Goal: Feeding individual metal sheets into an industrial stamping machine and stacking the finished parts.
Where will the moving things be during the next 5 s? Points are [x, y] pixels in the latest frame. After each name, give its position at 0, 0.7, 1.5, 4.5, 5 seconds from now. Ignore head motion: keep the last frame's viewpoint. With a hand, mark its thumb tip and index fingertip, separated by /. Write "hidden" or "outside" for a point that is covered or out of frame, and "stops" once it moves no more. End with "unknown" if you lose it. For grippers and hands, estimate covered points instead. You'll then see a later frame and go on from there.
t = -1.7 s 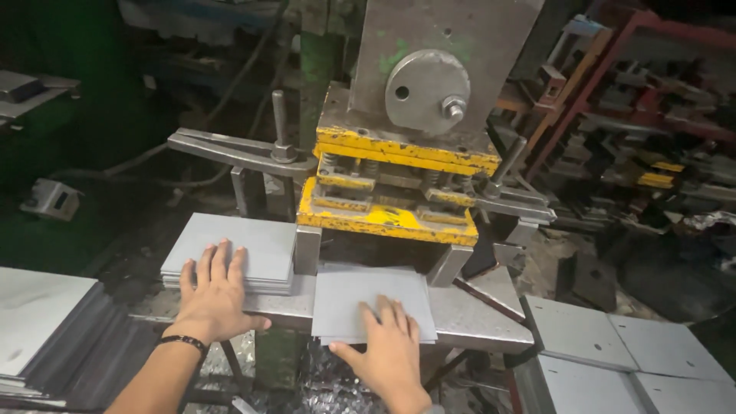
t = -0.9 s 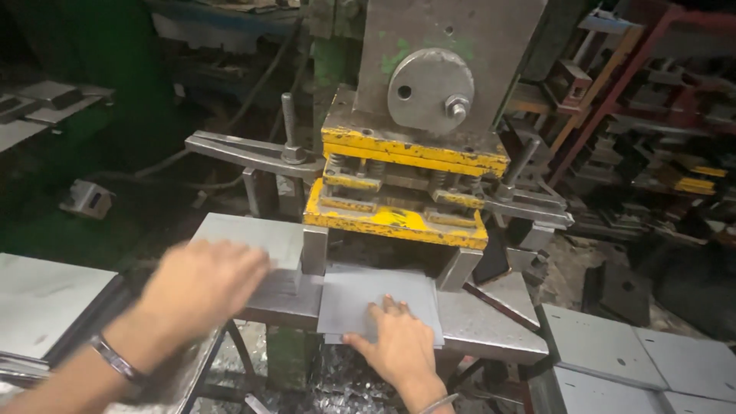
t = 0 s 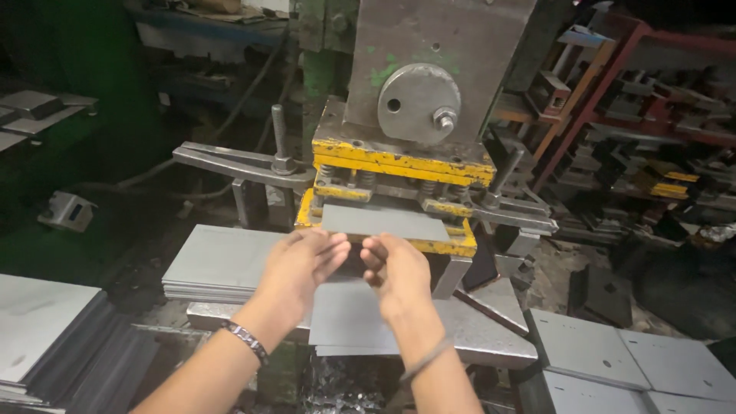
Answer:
grey metal sheet: [384, 223] [391, 224] [390, 219] [363, 320] [363, 320]
grey metal sheet: [227, 256] [227, 256] [227, 256] [239, 237] [230, 255]
left hand: [322, 235]/[326, 235] [285, 323]/[250, 259] [284, 323]/[251, 257] [231, 215]/[220, 211] [236, 318]/[258, 282]
right hand: [386, 236]/[380, 239] [387, 216]/[382, 221] [391, 215]/[384, 223] unknown

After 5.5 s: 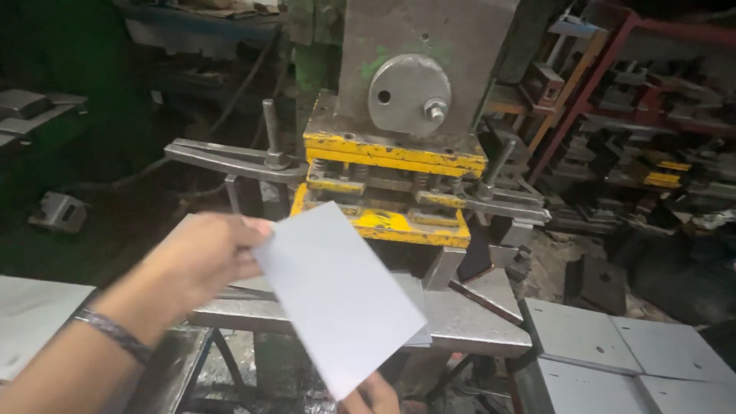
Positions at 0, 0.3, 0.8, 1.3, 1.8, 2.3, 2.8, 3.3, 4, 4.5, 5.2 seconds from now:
grey metal sheet: [337, 297] [384, 236] [391, 214] [393, 214] [394, 213] [398, 211] [396, 220] [381, 308] [368, 311] stops
grey metal sheet: hidden [227, 252] [227, 252] [227, 252] [227, 252] [227, 252] [227, 252] [227, 252] [228, 250] [394, 248] [399, 216]
left hand: [264, 226]/[277, 230] [321, 237]/[325, 238] [278, 227]/[286, 221] [321, 324]/[285, 260] [321, 325]/[286, 259] [323, 327]/[288, 259] [324, 324]/[288, 261] [312, 318]/[286, 259] [281, 263]/[259, 259] [326, 243]/[336, 246] [277, 233]/[283, 232]
right hand: [342, 379]/[344, 358] [384, 268]/[373, 265] [388, 207]/[379, 212] [395, 208]/[385, 213] [397, 207]/[385, 215] [399, 206]/[392, 208] [397, 236]/[401, 247] [377, 347]/[369, 363] [360, 377]/[353, 389] [386, 300]/[384, 278] [392, 210]/[383, 213]

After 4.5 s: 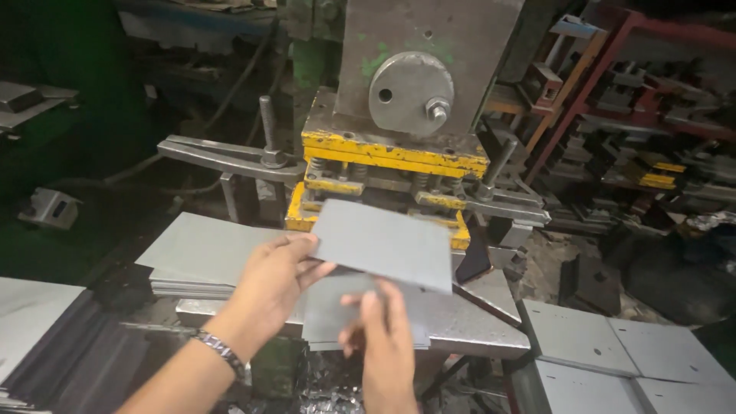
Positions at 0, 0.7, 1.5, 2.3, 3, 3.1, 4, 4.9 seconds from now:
grey metal sheet: [382, 245] [388, 214] [385, 211] [382, 200] [379, 289] stops
grey metal sheet: [209, 250] [209, 250] [209, 250] [209, 250] [217, 255] [213, 263] [337, 268] [386, 220]
left hand: [314, 240]/[324, 243] [265, 230]/[271, 229] [289, 291]/[255, 249] [289, 294]/[254, 252] [280, 313]/[257, 261] [270, 321]/[258, 270] [259, 253]/[273, 249] [263, 233]/[271, 232]
right hand: [374, 297]/[372, 276] [381, 207]/[372, 210] [389, 206]/[376, 213] [386, 202]/[382, 207] [360, 363]/[352, 389] [354, 372]/[345, 394] [330, 352]/[326, 328] [376, 213]/[375, 219]

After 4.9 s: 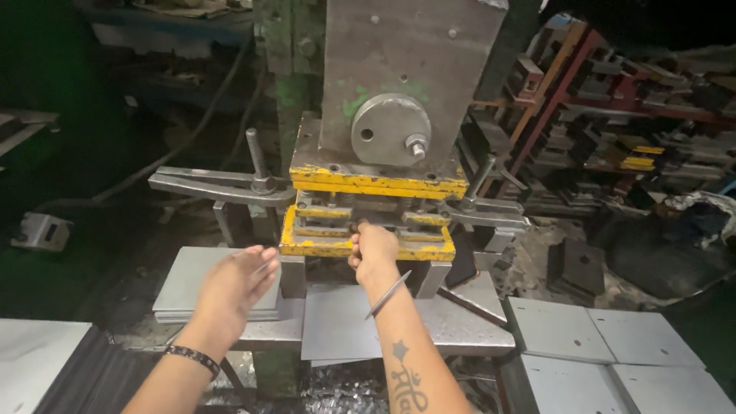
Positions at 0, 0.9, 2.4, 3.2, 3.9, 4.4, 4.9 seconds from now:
grey metal sheet: [370, 230] [368, 229] [362, 222] [340, 311] stops
grey metal sheet: [207, 278] [207, 278] [207, 278] [213, 284] [283, 357] [358, 241] [361, 226]
left hand: [253, 254]/[260, 251] [283, 323]/[254, 274] [278, 324]/[252, 277] [254, 332]/[252, 291] [299, 286]/[296, 302] [259, 327]/[230, 275] [260, 335]/[229, 274]
right hand: [361, 222]/[360, 227] [368, 221]/[361, 231] [372, 217]/[372, 219] [373, 362]/[362, 383] [305, 368]/[298, 371] [368, 247]/[364, 246] [365, 223]/[360, 224]

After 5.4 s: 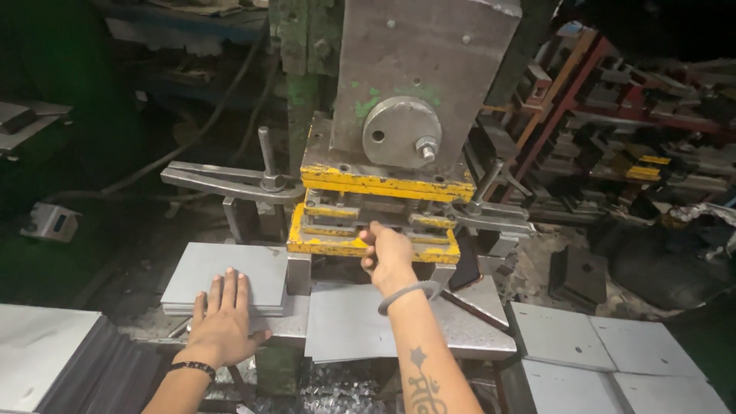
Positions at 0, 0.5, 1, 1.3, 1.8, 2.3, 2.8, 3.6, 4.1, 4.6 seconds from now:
grey metal sheet: [375, 232] [375, 233] [377, 234] [377, 234] [379, 234] [379, 230] [369, 321] [378, 319] stops
grey metal sheet: [225, 273] [225, 273] [225, 273] [225, 273] [225, 273] [225, 273] [229, 281] [294, 346] [382, 253] [378, 233]
left hand: [267, 335]/[240, 274] [267, 336]/[239, 275] [266, 337]/[238, 276] [266, 337]/[239, 276] [267, 336]/[241, 275] [267, 338]/[240, 278] [266, 331]/[243, 287] [309, 283]/[296, 301] [274, 332]/[251, 273] [274, 329]/[246, 275]
right hand: [374, 224]/[371, 227] [376, 225]/[373, 227] [375, 225]/[371, 231] [376, 225]/[370, 232] [377, 227]/[369, 231] [378, 228]/[379, 229] [378, 359]/[367, 379] [331, 354]/[316, 351] [399, 270]/[389, 272] [370, 228]/[365, 227]

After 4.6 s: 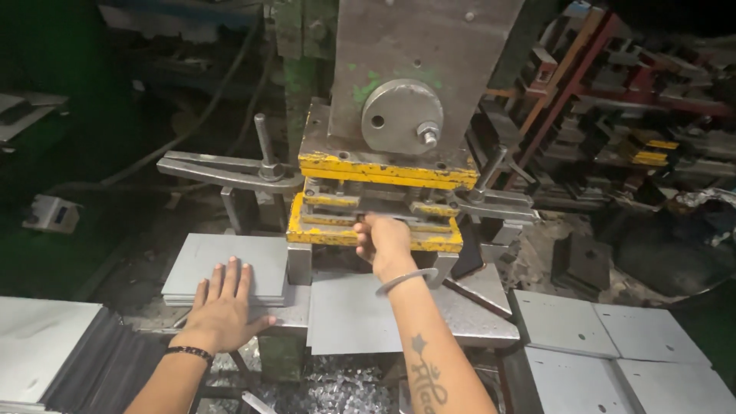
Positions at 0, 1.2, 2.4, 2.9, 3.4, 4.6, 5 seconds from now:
grey metal sheet: [376, 222] [380, 224] [369, 314] stops
grey metal sheet: [227, 263] [227, 263] [216, 267] [286, 333] [375, 239] [378, 221] [377, 219]
left hand: [272, 320]/[244, 266] [278, 324]/[243, 265] [232, 296]/[234, 273] [295, 266]/[285, 281] [270, 318]/[235, 265] stops
right hand: [369, 217]/[364, 216] [383, 217]/[376, 221] [379, 358]/[367, 379] [313, 349]/[303, 345] [394, 254]/[392, 254] [378, 214]/[374, 217] [381, 209]/[374, 218]

